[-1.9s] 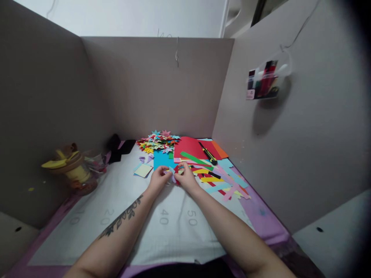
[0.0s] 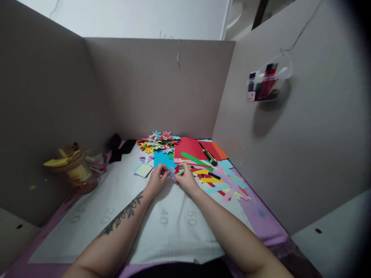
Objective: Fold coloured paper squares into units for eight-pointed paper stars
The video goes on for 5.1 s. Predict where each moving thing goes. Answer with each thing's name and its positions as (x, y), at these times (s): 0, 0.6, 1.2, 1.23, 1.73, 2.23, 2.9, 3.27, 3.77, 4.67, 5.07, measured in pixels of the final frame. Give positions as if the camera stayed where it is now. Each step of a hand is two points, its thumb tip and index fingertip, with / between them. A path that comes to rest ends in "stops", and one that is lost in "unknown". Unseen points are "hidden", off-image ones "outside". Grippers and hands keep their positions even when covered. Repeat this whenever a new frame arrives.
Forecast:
folded purple paper unit: (150, 160) (150, 160) (150, 160) (150, 160) (150, 160) (150, 160) (155, 157) (159, 155) (163, 152) (174, 175) (174, 176)
left hand: (169, 171)/(168, 172) (171, 172)/(171, 171) (169, 170)/(166, 177) (168, 170)/(165, 176) (169, 169)/(165, 175) (173, 171)/(168, 168) (157, 159)/(156, 160) (156, 152)/(152, 151) (163, 153)/(161, 153) (174, 173)/(170, 175) (175, 173)/(171, 175)

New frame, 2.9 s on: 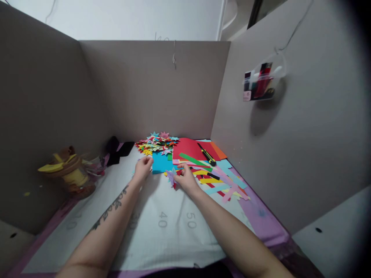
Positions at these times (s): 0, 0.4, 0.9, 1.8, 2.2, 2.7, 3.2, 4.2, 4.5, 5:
purple and red eight-pointed paper star: (172, 178) (174, 176) (177, 172) (176, 170) (176, 171) (175, 172) (174, 174) stops
folded purple paper unit: (154, 158) (157, 156) (161, 154) (172, 177) (173, 177) (172, 178) hidden hidden hidden hidden
left hand: (156, 160)/(155, 162) (155, 154)/(151, 153) (162, 154)/(159, 154) (172, 174)/(169, 176) (173, 175)/(170, 177) (173, 175)/(169, 177) (172, 174)/(169, 176) (170, 173)/(167, 175) (170, 173)/(167, 175) (169, 172)/(165, 170)

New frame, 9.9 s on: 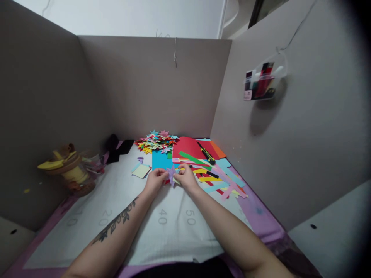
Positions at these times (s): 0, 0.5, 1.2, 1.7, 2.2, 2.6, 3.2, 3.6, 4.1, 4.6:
purple and red eight-pointed paper star: (172, 175) (176, 172) (176, 172) (178, 168) (177, 169) (175, 171) (173, 173) stops
folded purple paper unit: (140, 159) (140, 159) (145, 149) (172, 171) (173, 174) hidden hidden hidden hidden hidden
left hand: (170, 172)/(168, 174) (142, 155)/(141, 154) (148, 147)/(142, 145) (174, 171)/(168, 167) (173, 173)/(167, 169) (172, 171)/(166, 168) (170, 170)/(165, 167) (173, 172)/(167, 169) (172, 172)/(168, 171) (171, 171)/(168, 173)
right hand: (174, 174)/(178, 168) (178, 171)/(182, 166) (179, 171)/(182, 165) (181, 169)/(185, 163) (180, 169)/(183, 164) (178, 171)/(181, 165) (175, 174)/(179, 169) stops

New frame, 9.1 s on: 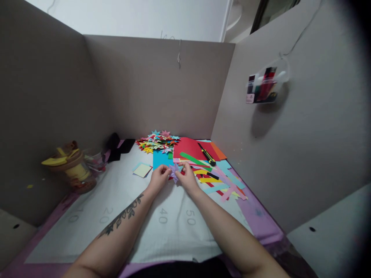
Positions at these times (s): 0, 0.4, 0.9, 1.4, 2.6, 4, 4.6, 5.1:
right hand: (177, 172)/(179, 166) (176, 173)/(178, 167) (175, 173)/(178, 168) (175, 171)/(176, 170) (175, 174)/(179, 167) (176, 176)/(172, 175) (174, 174)/(175, 175) (177, 175)/(177, 168)

